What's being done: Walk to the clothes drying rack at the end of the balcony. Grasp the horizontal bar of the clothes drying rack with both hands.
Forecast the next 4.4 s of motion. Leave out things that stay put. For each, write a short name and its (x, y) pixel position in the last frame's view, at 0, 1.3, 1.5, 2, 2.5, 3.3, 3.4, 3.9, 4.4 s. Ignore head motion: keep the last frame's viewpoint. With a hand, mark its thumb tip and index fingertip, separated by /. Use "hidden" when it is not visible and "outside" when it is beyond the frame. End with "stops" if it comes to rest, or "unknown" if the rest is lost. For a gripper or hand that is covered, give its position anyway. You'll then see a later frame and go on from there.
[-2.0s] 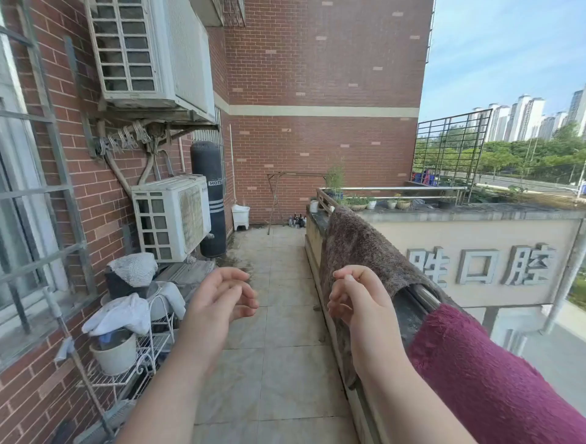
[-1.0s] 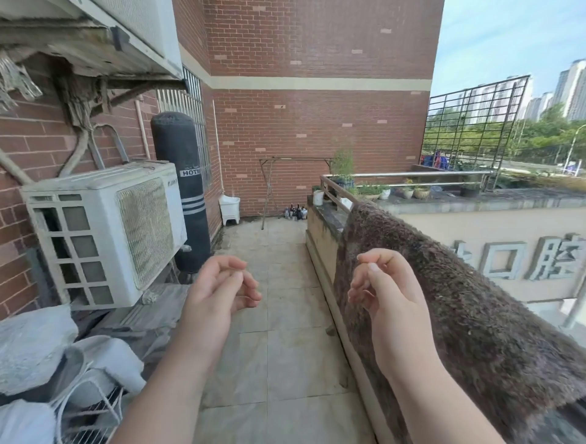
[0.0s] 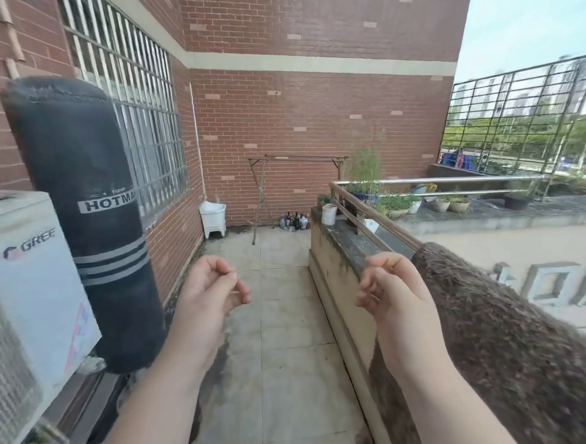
left hand: (233, 277)/(230, 275) (268, 171)/(269, 170) (271, 170)/(272, 169) (270, 168)/(271, 167) (271, 159)/(272, 158) (279, 156)/(279, 160) (280, 155)/(280, 161) (281, 156)/(283, 157) (282, 153)/(283, 153)
right hand: (372, 276)/(366, 266) (299, 173)/(297, 169) (299, 172)/(298, 168) (291, 168)/(290, 165) (287, 160)/(286, 157) (294, 157)/(295, 160) (298, 155)/(299, 161) (306, 158)/(305, 159) (308, 153)/(307, 155)

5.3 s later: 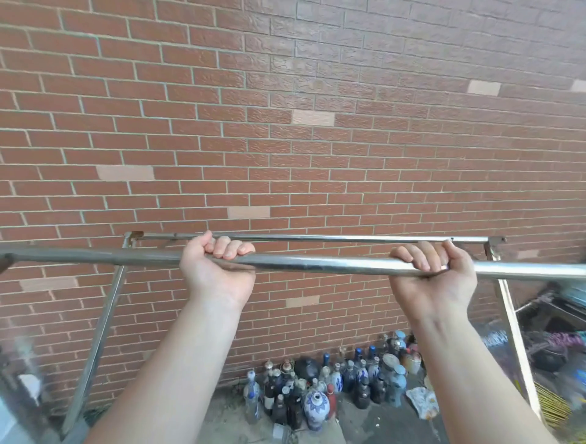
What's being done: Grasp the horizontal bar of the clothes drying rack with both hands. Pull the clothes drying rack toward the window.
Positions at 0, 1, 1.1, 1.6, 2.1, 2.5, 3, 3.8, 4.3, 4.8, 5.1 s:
metal clothes drying rack: (322, 265) outside hidden hidden hidden hidden hidden hidden hidden hidden hidden
right hand: (434, 242)/(443, 264) (262, 258)/(284, 289) (233, 282)/(258, 316) unknown

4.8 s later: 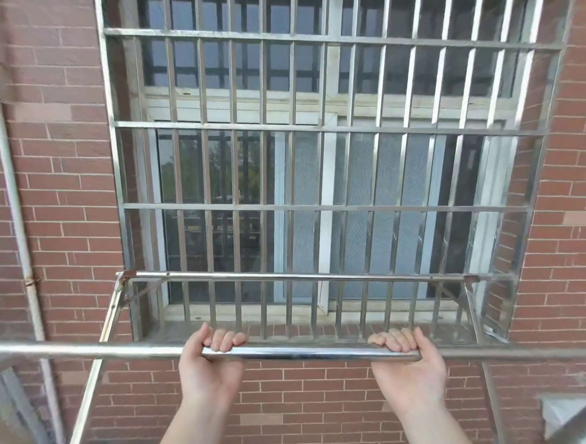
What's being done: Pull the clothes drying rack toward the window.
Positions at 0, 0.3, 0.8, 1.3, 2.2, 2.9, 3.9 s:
metal clothes drying rack: (309, 352) (331, 432) outside outside outside outside outside
left hand: (213, 329)/(205, 348) (207, 401)/(194, 430) outside outside outside outside outside
right hand: (407, 329)/(414, 348) (445, 378)/(453, 407) outside outside outside outside outside

